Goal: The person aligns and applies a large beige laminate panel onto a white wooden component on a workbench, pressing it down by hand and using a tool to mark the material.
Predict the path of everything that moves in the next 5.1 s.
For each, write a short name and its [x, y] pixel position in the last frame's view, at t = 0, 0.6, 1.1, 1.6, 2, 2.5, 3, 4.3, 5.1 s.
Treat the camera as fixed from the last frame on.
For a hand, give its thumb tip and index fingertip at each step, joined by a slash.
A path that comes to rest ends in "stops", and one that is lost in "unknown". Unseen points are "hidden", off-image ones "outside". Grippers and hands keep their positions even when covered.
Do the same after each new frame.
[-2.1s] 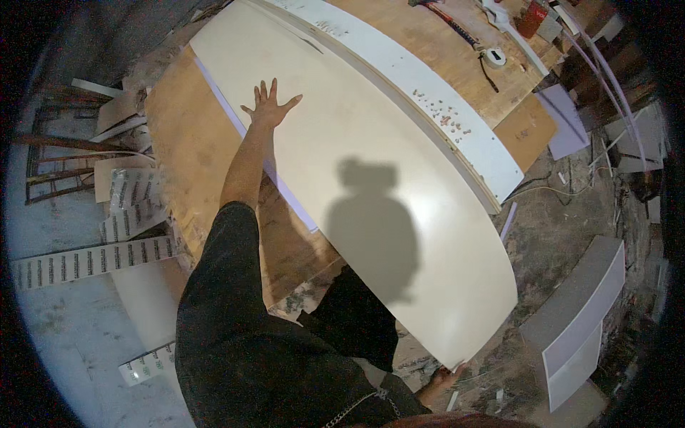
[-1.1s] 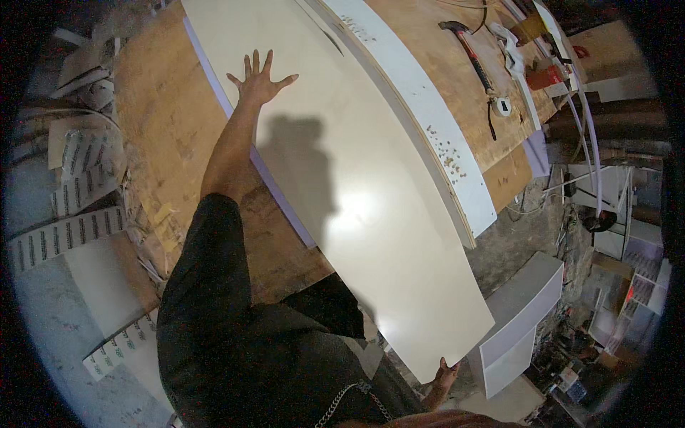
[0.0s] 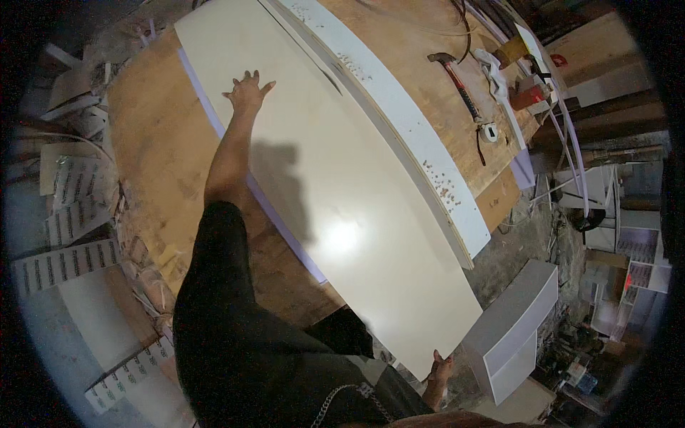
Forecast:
large beige laminate sheet: [326, 182] [325, 189] [316, 178] [310, 162] [305, 153] [299, 137] [296, 126] [283, 110] [278, 95]
left hand: [277, 87]/[254, 71] [303, 150]/[281, 117] unknown
right hand: [443, 351]/[443, 350] [435, 349]/[435, 345] [426, 344]/[429, 342] [414, 324]/[421, 321] [395, 308]/[406, 301] [380, 281]/[396, 272] [377, 280]/[391, 268] [341, 220]/[348, 220] [327, 199]/[330, 198]

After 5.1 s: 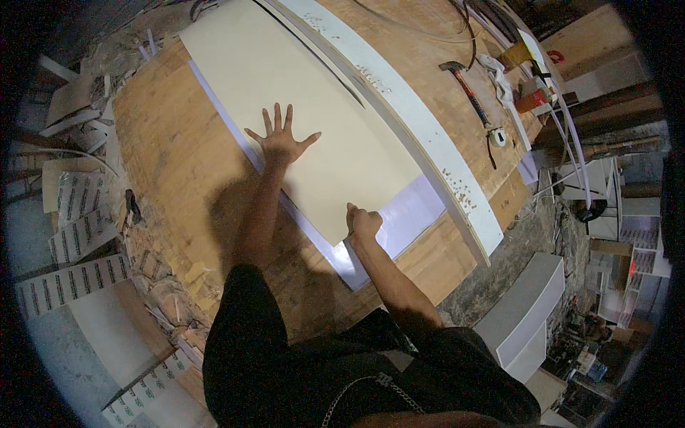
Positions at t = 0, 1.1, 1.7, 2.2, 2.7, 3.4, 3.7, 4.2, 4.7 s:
large beige laminate sheet: [298, 107] [288, 99] [282, 89] [277, 80] [276, 79] [277, 80] [275, 79] [274, 78] [270, 77]
left hand: [317, 137]/[287, 106] [297, 105]/[268, 81] unknown
right hand: [352, 207]/[355, 206] [336, 178]/[331, 191] [324, 163]/[317, 174] [313, 151]/[309, 160] [316, 149]/[309, 162] [324, 147]/[306, 159] [326, 147]/[310, 160] [321, 141]/[301, 150] [306, 143]/[297, 156]

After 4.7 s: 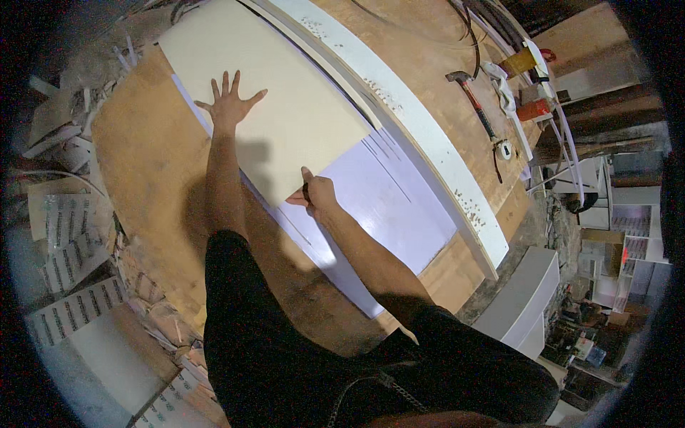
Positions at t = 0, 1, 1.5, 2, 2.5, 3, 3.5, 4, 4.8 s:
large beige laminate sheet: [262, 91] [264, 247] [334, 270] [286, 298] [188, 223] [181, 173] [177, 139] [178, 142] [171, 137]
thin beige laminate strip: [326, 59] [326, 59] [326, 59] [326, 59] [326, 59] [326, 59] [326, 59] [283, 20] outside
right hand: [307, 165]/[298, 180] [357, 353]/[359, 359] [412, 342]/[410, 338] [365, 368]/[392, 350] [259, 338]/[266, 332] [134, 185]/[141, 176] [150, 165]/[155, 164] [155, 173]/[161, 170] [149, 160]/[156, 164]

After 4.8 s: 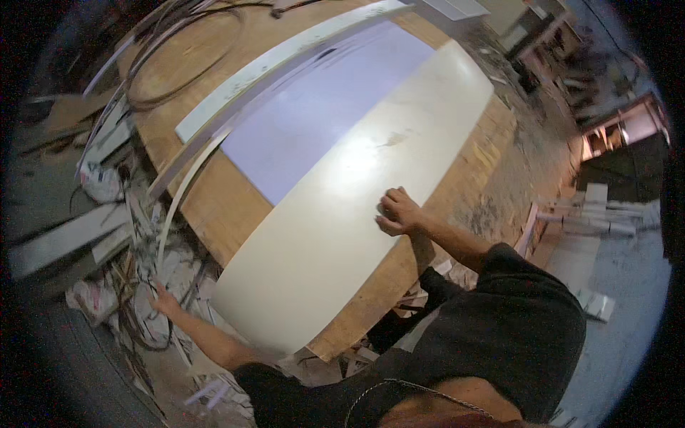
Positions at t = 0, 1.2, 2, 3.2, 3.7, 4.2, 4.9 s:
large beige laminate sheet: [359, 198] [445, 109] [465, 109] [489, 69] [483, 39] [453, 38] [431, 50]
left hand: [145, 295]/[151, 284] [444, 171]/[437, 176] [506, 128]/[493, 138] [521, 101]/[509, 104] [513, 73]/[501, 72] [470, 55]/[467, 65] [426, 66]/[434, 85]
right hand: [381, 220]/[385, 209] [479, 100]/[478, 102] [473, 105]/[468, 109] [476, 37]/[474, 40] [459, 9]/[454, 12] [436, 14]/[435, 17] [422, 24]/[423, 25]

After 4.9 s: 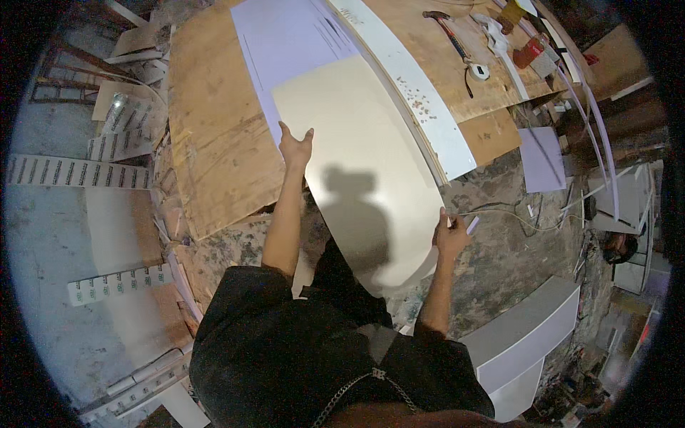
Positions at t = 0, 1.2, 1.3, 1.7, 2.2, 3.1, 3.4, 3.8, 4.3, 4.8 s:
large beige laminate sheet: [359, 171] [350, 145] [350, 141] [344, 132] [343, 130] [338, 115] [341, 117] [334, 105] [332, 101] [320, 104]
left hand: [313, 130]/[278, 123] [302, 114]/[270, 110] [305, 112]/[273, 109] [300, 110]/[269, 104] [297, 105]/[267, 99] [288, 90]/[259, 84] [288, 84]/[259, 79] [285, 77]/[257, 72] [282, 71]/[254, 66] [265, 76]/[242, 70]
right hand: [443, 210]/[447, 223] [417, 201]/[429, 192] [418, 200]/[432, 188] [407, 196]/[421, 185] [337, 149]/[352, 126] [321, 124]/[339, 106] unknown

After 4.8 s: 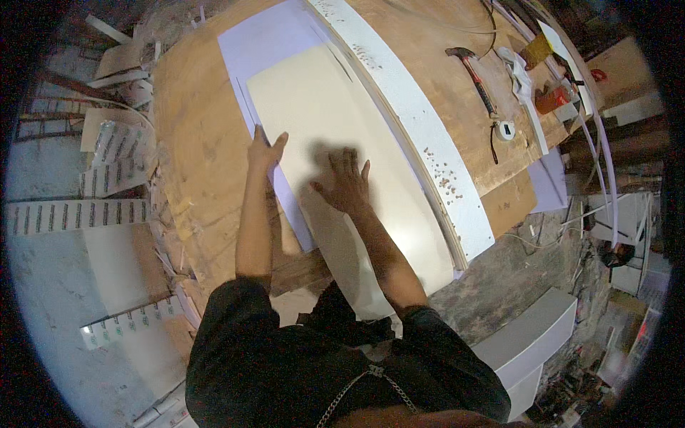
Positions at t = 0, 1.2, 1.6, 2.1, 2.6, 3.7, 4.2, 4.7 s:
large beige laminate sheet: [348, 173] [372, 202] [361, 180] [354, 163] [352, 167] [357, 164] [356, 166] [366, 185]
left hand: [284, 135]/[256, 123] [316, 149]/[290, 136] [306, 134]/[282, 121] [299, 120]/[277, 108] [296, 119]/[275, 108] [289, 100]/[270, 91] [297, 131]/[277, 114] [367, 306]/[360, 293]
right hand: [314, 184]/[333, 154] [462, 291]/[460, 302] [460, 279]/[463, 282] [457, 260]/[457, 284] [448, 280]/[459, 281] [458, 271]/[472, 290] [457, 270]/[470, 287] [452, 261]/[468, 273]

